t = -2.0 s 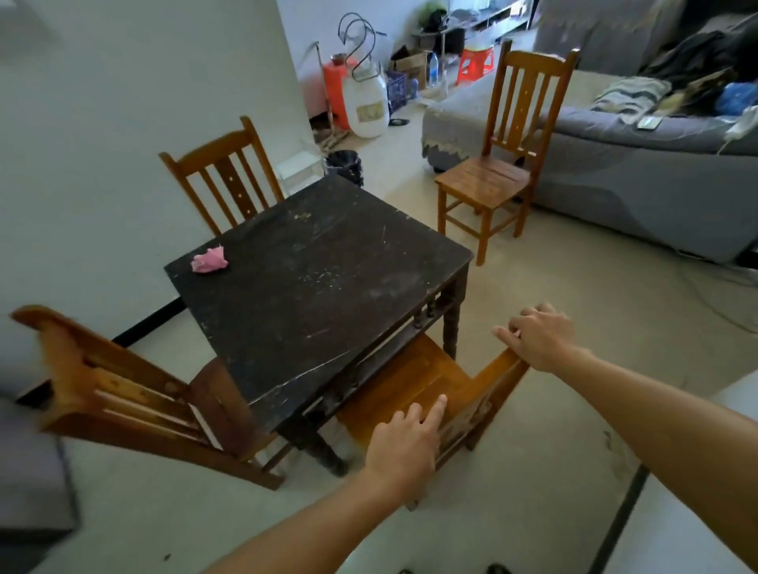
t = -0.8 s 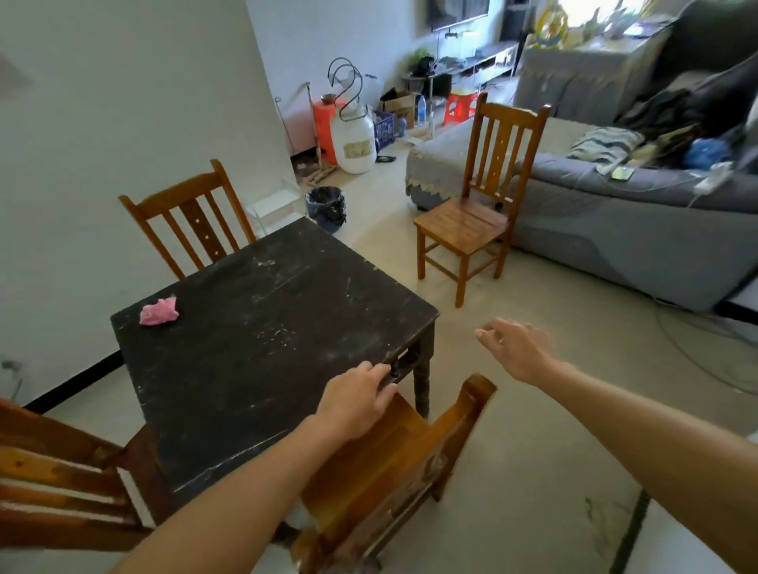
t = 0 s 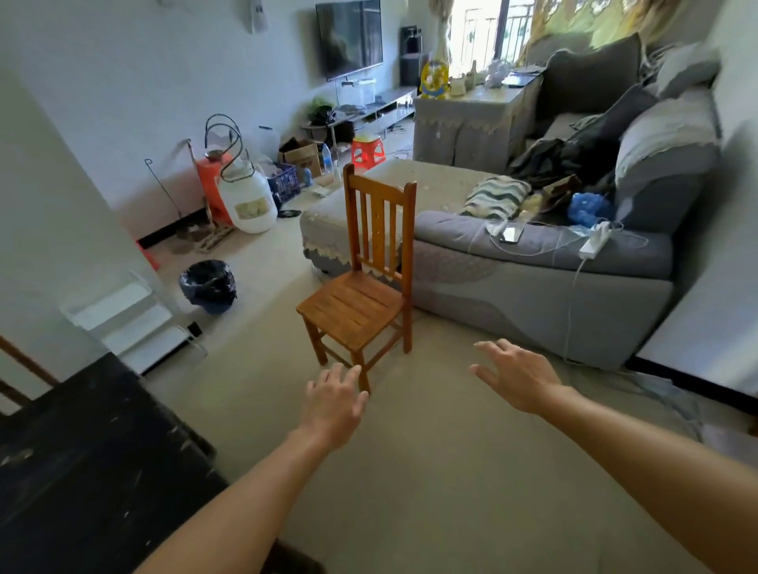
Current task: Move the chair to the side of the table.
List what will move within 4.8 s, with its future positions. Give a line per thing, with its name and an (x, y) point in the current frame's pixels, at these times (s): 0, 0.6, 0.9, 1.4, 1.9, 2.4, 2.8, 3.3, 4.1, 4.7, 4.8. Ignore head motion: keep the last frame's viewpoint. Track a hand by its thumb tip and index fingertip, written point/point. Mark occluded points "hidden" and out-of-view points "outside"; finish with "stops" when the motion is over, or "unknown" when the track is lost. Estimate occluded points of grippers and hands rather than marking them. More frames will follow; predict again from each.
wooden slat-back chair: (365, 286) (365, 286) (365, 286) (365, 286) (365, 286) (347, 298) (337, 326) (343, 351) (287, 405) (251, 443) (248, 448)
left hand: (366, 388)/(357, 360) (415, 223)/(409, 213) (427, 196)/(419, 189) (418, 172)/(407, 169) (411, 180)/(398, 180) (399, 199)/(382, 194) (370, 221)/(373, 234) (394, 235)/(397, 261) (328, 279)/(334, 302) (262, 315)/(263, 336) (251, 316)/(248, 339)
right hand: (471, 364)/(476, 341) (482, 219)/(483, 210) (483, 186)/(483, 180) (437, 153)/(433, 149) (382, 160)/(377, 159) (341, 178)/(334, 181) (339, 193)/(330, 198) (344, 202)/(330, 210) (261, 243)/(254, 254) (185, 281)/(190, 294) (179, 285)/(183, 297)

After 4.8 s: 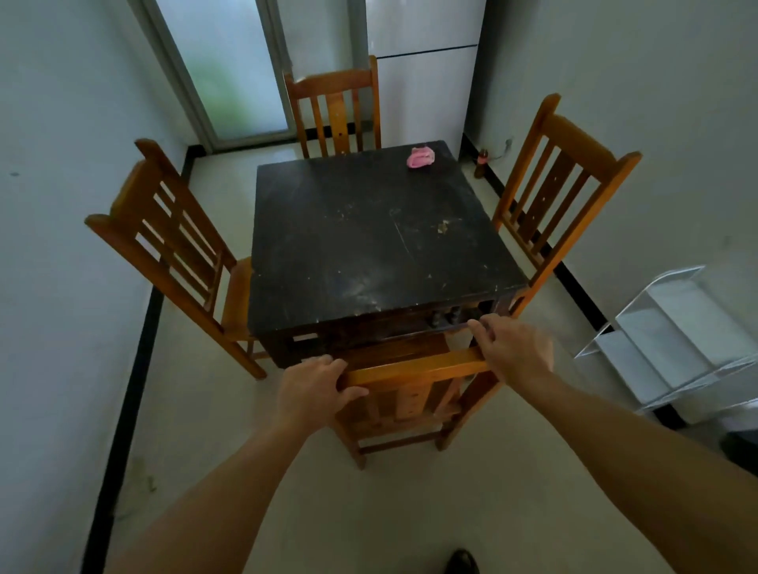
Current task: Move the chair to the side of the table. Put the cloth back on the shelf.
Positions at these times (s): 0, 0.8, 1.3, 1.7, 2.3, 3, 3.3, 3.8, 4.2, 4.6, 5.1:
pink cloth: (420, 157) (420, 157) (420, 157) (420, 157) (420, 157) (413, 168) (427, 178) (511, 182) (635, 212) outside (732, 303)
left hand: (368, 385)/(347, 370) (379, 323)/(348, 345) (484, 232)/(466, 235) (487, 221)/(470, 219) (434, 196)/(419, 193) (431, 213)/(412, 211) (432, 207)/(414, 202) (477, 208)/(466, 209) (602, 204)/(592, 206) (695, 244)/(681, 246) (695, 257)/(691, 258)
right hand: (473, 316)/(479, 327) (463, 304)/(469, 319) (553, 245)/(551, 243) (546, 202)/(543, 199) (461, 160)/(455, 153) (413, 169)/(408, 165) (432, 180)/(425, 176) (512, 183)/(506, 176) (637, 212)/(635, 206) outside/(756, 268) (735, 293)/(727, 300)

